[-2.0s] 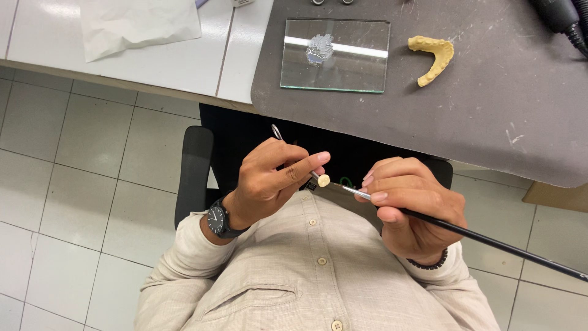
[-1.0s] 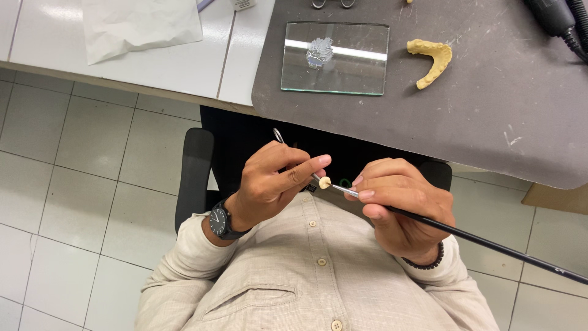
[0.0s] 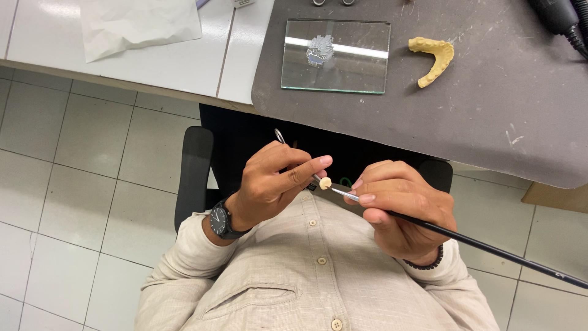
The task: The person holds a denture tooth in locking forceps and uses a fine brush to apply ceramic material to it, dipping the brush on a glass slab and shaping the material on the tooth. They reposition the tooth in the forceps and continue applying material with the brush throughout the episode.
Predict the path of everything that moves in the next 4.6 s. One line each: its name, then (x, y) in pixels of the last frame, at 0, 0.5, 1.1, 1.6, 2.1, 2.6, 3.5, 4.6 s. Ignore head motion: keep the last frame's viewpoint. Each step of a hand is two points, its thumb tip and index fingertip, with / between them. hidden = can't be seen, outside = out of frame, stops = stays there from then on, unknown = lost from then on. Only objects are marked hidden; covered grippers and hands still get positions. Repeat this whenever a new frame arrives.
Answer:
fine black-handled brush: (458, 236) (492, 143) outside outside outside outside outside outside
steel locking forceps: (301, 161) (242, 110) outside outside (163, 14) (169, 24) (193, 15) (181, 16)
ivory denture tooth: (325, 184) (228, 119) outside outside outside outside outside outside
left hand: (319, 174)/(329, 162) (252, 118)/(251, 98) (215, 4)/outside outside (176, 8)/outside (177, 21)/outside (204, 10)/outside (189, 15)/outside
right hand: (365, 212)/(367, 195) (461, 123)/(431, 109) outside outside outside outside outside outside

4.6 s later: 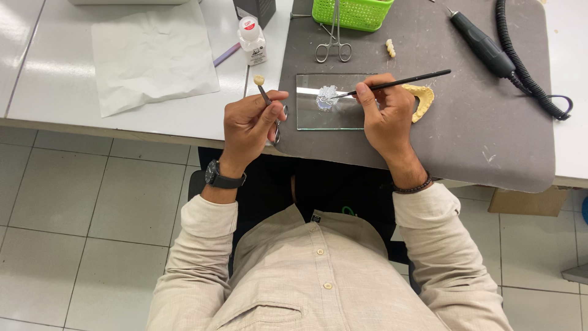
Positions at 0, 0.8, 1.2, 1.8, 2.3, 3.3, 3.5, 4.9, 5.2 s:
fine black-handled brush: (392, 84) (409, 89) (490, 166) (556, 213) (544, 217) (549, 221) (550, 220) (512, 169) (411, 198)
steel locking forceps: (271, 108) (272, 109) (338, 156) (390, 196) (387, 204) (387, 208) (387, 208) (356, 232) (340, 218)
ivory denture tooth: (259, 80) (262, 81) (349, 144) (408, 194) (406, 202) (405, 208) (406, 209) (370, 191) (334, 167)
left hand: (279, 108)/(286, 96) (283, 109)/(289, 97) (350, 158)/(355, 136) (392, 199)/(410, 176) (389, 209)/(405, 191) (390, 213)/(405, 196) (390, 213)/(406, 196) (359, 235)/(368, 245) (343, 219)/(353, 232)
right hand: (360, 84)/(362, 87) (376, 84)/(377, 86) (454, 164)/(457, 152) (538, 219)/(524, 197) (524, 225)/(509, 200) (526, 228)/(508, 205) (526, 227)/(509, 204) (448, 172)/(450, 153) (384, 175)/(392, 168)

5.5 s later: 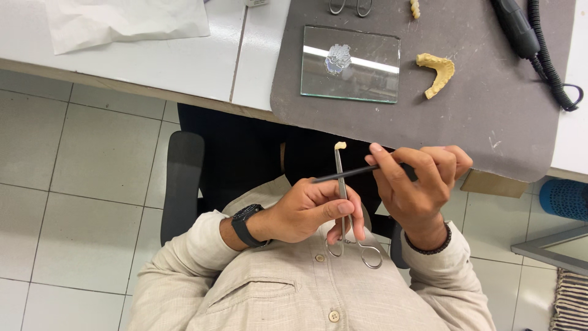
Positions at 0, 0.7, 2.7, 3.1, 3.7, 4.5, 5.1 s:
fine black-handled brush: (366, 169) (372, 166) hidden hidden (440, 189) (452, 201) (442, 206)
steel locking forceps: (345, 202) (350, 202) (332, 198) (350, 198) (386, 197) (400, 201) (394, 212)
ivory denture tooth: (341, 145) (348, 147) (315, 148) (346, 182) (400, 176) (415, 199) (404, 203)
left hand: (347, 205)/(356, 217) (355, 211)/(368, 212) (337, 201)/(352, 195) (360, 204)/(370, 181) (396, 203)/(403, 183) (397, 211)/(403, 195) (396, 217)/(402, 198)
right hand: (368, 154)/(374, 147) (382, 152)/(388, 146) unknown

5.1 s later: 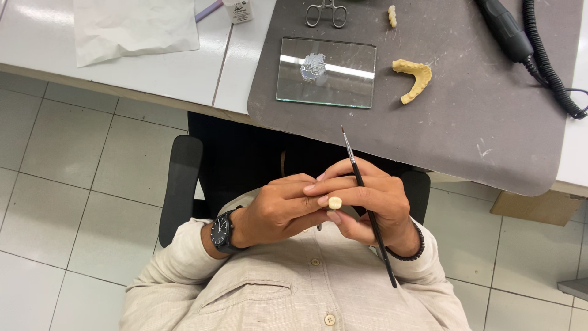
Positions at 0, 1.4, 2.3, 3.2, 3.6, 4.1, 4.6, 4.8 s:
fine black-handled brush: (368, 207) (371, 57) (363, 60) (443, 170) (470, 205) (464, 203) stops
steel locking forceps: (323, 211) (231, 164) (229, 170) (295, 175) (315, 187) stops
ivory denture tooth: (334, 203) (230, 148) (229, 156) (310, 169) (329, 184) stops
left hand: (332, 218)/(334, 198) (240, 166)/(239, 152) (239, 172)/(239, 158) (304, 181)/(311, 160) (322, 192)/(329, 179) stops
right hand: (325, 207)/(324, 196) (344, 55)/(345, 51) (333, 57)/(335, 53) (417, 173)/(414, 160) (424, 202)/(421, 191) (411, 199)/(409, 188) stops

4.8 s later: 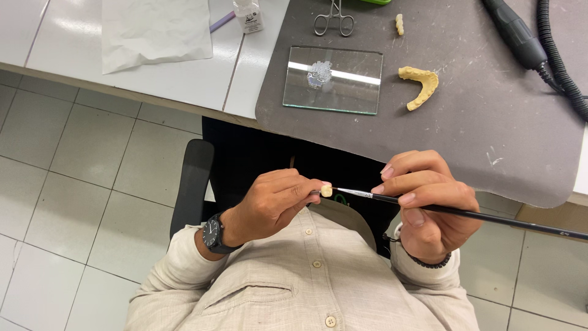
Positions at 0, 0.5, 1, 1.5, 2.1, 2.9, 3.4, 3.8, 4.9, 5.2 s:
fine black-handled brush: (459, 212) (459, 214) (457, 214) (456, 212) (464, 188) (342, 176) (330, 161) (335, 166) (474, 190) (474, 193)
steel locking forceps: (312, 193) (313, 193) (313, 194) (312, 193) (308, 188) (317, 198) (324, 202) (326, 208) (291, 173) (289, 188)
ivory denture tooth: (326, 191) (327, 193) (326, 192) (326, 191) (318, 183) (294, 139) (301, 144) (308, 151) (298, 192) (295, 185)
left hand: (319, 199)/(326, 185) (320, 200)/(327, 186) (319, 200)/(326, 186) (320, 199)/(325, 186) (315, 200)/(322, 187) (312, 199)/(330, 204) (321, 207)/(340, 213) (324, 217)/(339, 226) (294, 171)/(305, 156) (298, 176)/(309, 165)
right hand: (410, 205)/(408, 194) (406, 206)/(404, 195) (409, 205)/(406, 196) (408, 204)/(407, 194) (440, 184)/(443, 170) (348, 151)/(355, 144) (328, 145)/(334, 137) (337, 147)/(341, 140) (471, 194)/(453, 178) (477, 199)/(459, 183)

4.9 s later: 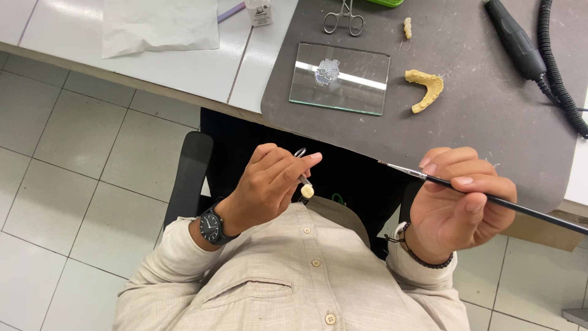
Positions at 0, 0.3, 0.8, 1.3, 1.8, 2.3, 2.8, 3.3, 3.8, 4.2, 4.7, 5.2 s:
fine black-handled brush: (485, 197) (485, 200) (487, 200) (477, 209) (469, 220) (457, 220) stops
steel locking forceps: (300, 173) (298, 187) (308, 175) (303, 176) (308, 187) (314, 192) stops
ivory denture tooth: (307, 191) (305, 185) (307, 145) (311, 162) (321, 182) (329, 189) stops
left hand: (303, 170)/(317, 156) (307, 176)/(320, 165) (311, 181)/(316, 158) (304, 179)/(317, 170) (307, 189)/(322, 180) (311, 197)/(326, 184) stops
right hand: (483, 200)/(464, 184) (489, 205)/(470, 189) (495, 205)/(475, 190) (468, 212)/(452, 197) (464, 230)/(444, 206) (426, 222)/(410, 204) (417, 221)/(403, 201) (424, 221)/(411, 201) (421, 220)/(405, 202) (422, 218)/(409, 198) stops

